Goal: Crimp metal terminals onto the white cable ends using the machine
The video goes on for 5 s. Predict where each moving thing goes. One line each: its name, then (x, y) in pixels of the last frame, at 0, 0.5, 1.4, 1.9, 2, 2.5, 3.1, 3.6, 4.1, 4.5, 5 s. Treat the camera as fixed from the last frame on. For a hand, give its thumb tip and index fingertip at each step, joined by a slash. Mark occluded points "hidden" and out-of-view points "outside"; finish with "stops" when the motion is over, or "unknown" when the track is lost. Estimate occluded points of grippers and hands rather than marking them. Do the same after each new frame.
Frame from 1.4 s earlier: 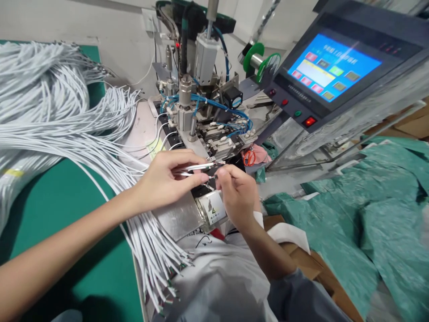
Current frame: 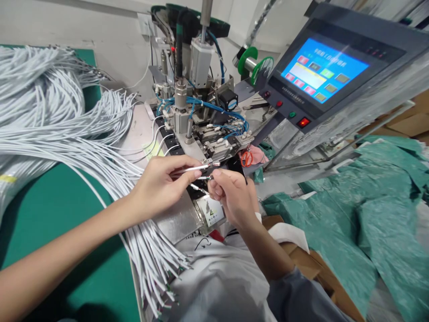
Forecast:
left hand: (200, 171)/(203, 172) (197, 164)/(200, 163) (202, 167)/(204, 165) (198, 167)/(203, 167) (198, 168)/(203, 166) (200, 168)/(203, 166) (201, 168)/(201, 167) (198, 172)/(204, 169) (198, 171)/(205, 169) (197, 166)/(201, 165) (199, 165)/(201, 164)
right hand: (213, 169)/(219, 190) (209, 183)/(203, 193) (211, 166)/(208, 184) (212, 166)/(209, 186) (211, 166)/(210, 186) (212, 166)/(207, 182) (211, 168)/(209, 188) (209, 173)/(205, 186) (210, 169)/(209, 187) (210, 167)/(208, 190) (212, 165)/(210, 188)

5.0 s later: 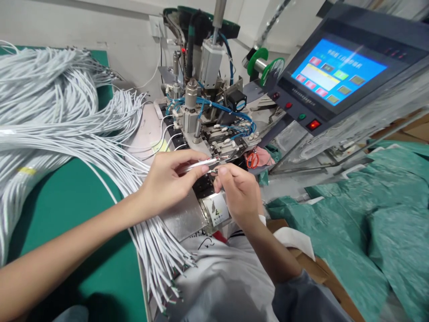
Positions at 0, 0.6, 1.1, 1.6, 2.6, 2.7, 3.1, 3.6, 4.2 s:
bunch of white cables with metal plugs: (200, 164) (202, 166) (202, 166) (205, 169) (110, 35) (118, 55) (134, 101) (121, 100) hidden
left hand: (208, 165)/(210, 163) (207, 168)/(210, 166) (207, 167)/(210, 165) (208, 169)/(214, 168) outside/(120, 12) unknown
right hand: (221, 165)/(218, 187) (219, 167)/(214, 178) (218, 168)/(213, 178) (215, 171)/(213, 179) (210, 185)/(205, 181) (210, 185)/(204, 182) (209, 188)/(202, 187) (207, 189)/(199, 188) (204, 193)/(194, 191)

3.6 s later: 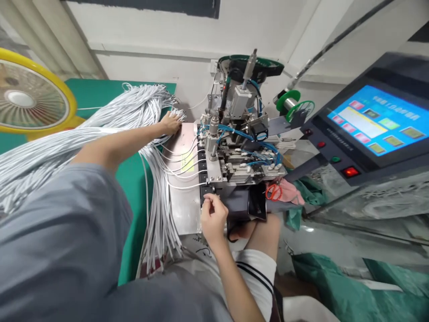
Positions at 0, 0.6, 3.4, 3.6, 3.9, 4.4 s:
white cable with stripped end: hidden (162, 194) (212, 197) (214, 203) (213, 198) (211, 196)
left hand: (181, 127)/(183, 124) (164, 203)/(164, 208) (210, 200)/(215, 201) (210, 202)/(215, 203) (211, 198)/(213, 198) (210, 196)/(213, 197)

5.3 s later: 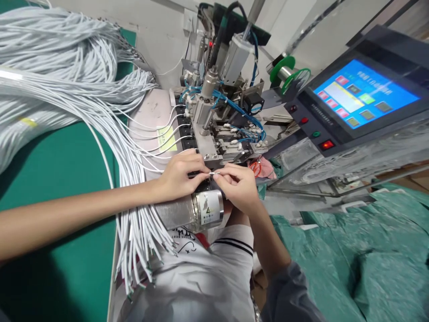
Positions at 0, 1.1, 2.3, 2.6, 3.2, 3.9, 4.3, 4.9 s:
white cable with stripped end: (210, 174) (210, 173) (208, 178) (211, 178) (210, 178) (209, 178) (203, 180) (201, 169)
left hand: (210, 173)/(209, 176) (209, 171)/(204, 177) (206, 182)/(203, 185) (207, 181)/(209, 178) (200, 180)/(205, 181) (198, 181)/(206, 179) (186, 182)/(186, 185) (191, 173)/(190, 179)

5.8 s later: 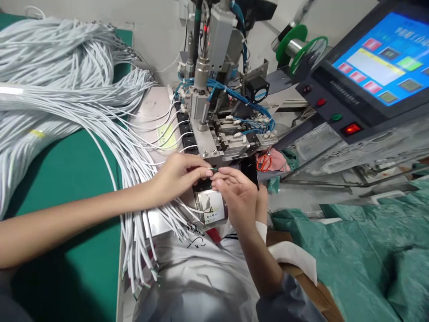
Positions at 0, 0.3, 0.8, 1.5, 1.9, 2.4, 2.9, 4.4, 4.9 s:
white cable with stripped end: (212, 171) (225, 212) (214, 178) (216, 182) (215, 181) (214, 183) (209, 180) (212, 180) (200, 165)
left hand: (212, 171)/(211, 179) (219, 218)/(221, 229) (213, 181)/(215, 185) (211, 182)/(214, 189) (211, 182)/(210, 189) (211, 186)/(209, 190) (200, 181)/(209, 178) (197, 181)/(207, 177) (181, 173)/(184, 175)
right hand: (219, 178)/(220, 171) (231, 196)/(229, 192) (221, 182)/(218, 177) (215, 184)/(212, 188) (217, 180)/(213, 189) (218, 179)/(215, 189) (216, 174)/(216, 178) (214, 171)/(217, 180) (224, 184)/(220, 188)

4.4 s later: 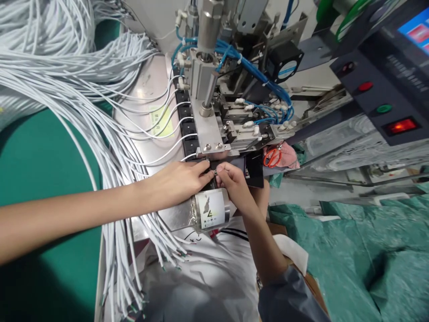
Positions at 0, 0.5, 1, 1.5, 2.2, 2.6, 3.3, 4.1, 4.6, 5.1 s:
white cable with stripped end: (214, 174) (200, 157) (203, 149) (188, 156) stops
white cable with stripped end: hidden hidden (150, 203) (175, 197) (222, 185) (218, 181) (216, 179) (216, 178) (213, 174) (214, 173)
left hand: (196, 178)/(208, 173) (176, 168)/(181, 171) (179, 158)/(179, 162) (223, 218)/(219, 215) (212, 183)/(222, 188) (204, 182)/(216, 189) (208, 181)/(215, 185) (212, 184)/(211, 187) (189, 179)/(208, 173) (193, 178)/(208, 172)
right hand: (217, 168)/(219, 178) (228, 186)/(223, 191) (144, 201)/(144, 209) unknown

